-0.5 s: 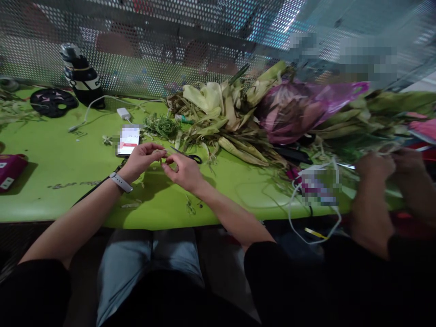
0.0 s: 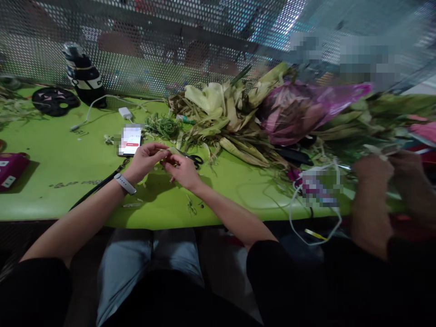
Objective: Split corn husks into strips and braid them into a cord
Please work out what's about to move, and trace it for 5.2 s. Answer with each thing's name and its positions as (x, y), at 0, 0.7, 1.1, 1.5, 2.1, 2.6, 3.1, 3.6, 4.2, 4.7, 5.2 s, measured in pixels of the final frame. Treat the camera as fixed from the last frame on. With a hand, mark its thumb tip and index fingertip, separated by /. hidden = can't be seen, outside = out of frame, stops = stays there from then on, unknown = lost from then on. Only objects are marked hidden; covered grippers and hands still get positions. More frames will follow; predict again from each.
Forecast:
pale green corn husk strip braid: (166, 159) (168, 157) (168, 157) (170, 159) (170, 159) (171, 155) (169, 156) (171, 158) (154, 158) (157, 156) (162, 149)
left hand: (170, 153)/(168, 150) (171, 156)/(171, 152) (171, 157)/(170, 152) (171, 160)/(171, 160) (166, 153)/(167, 153) (160, 141)/(159, 146) (155, 136)/(154, 144) (172, 155)/(167, 171) (160, 138)/(164, 145) (153, 131)/(156, 137) (160, 139)/(160, 147)
right hand: (160, 164)/(163, 165) (163, 168)/(162, 170) (163, 169)/(162, 172) (178, 151)/(174, 150) (173, 160)/(172, 161) (175, 156)/(175, 157) (176, 159)/(173, 158) (175, 158)/(170, 156) (161, 169)/(159, 161) (154, 173)/(156, 178) (166, 156)/(165, 150)

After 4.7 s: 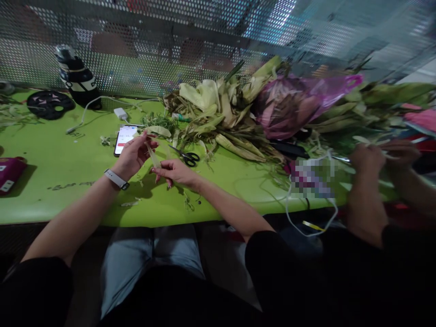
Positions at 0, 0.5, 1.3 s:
pale green corn husk strip braid: (153, 155) (158, 149) (163, 154)
left hand: (148, 131)/(152, 137) (155, 139)/(155, 147) (163, 158)/(155, 161)
right hand: (150, 172)/(153, 177) (161, 156)/(161, 150) (164, 157)/(166, 158)

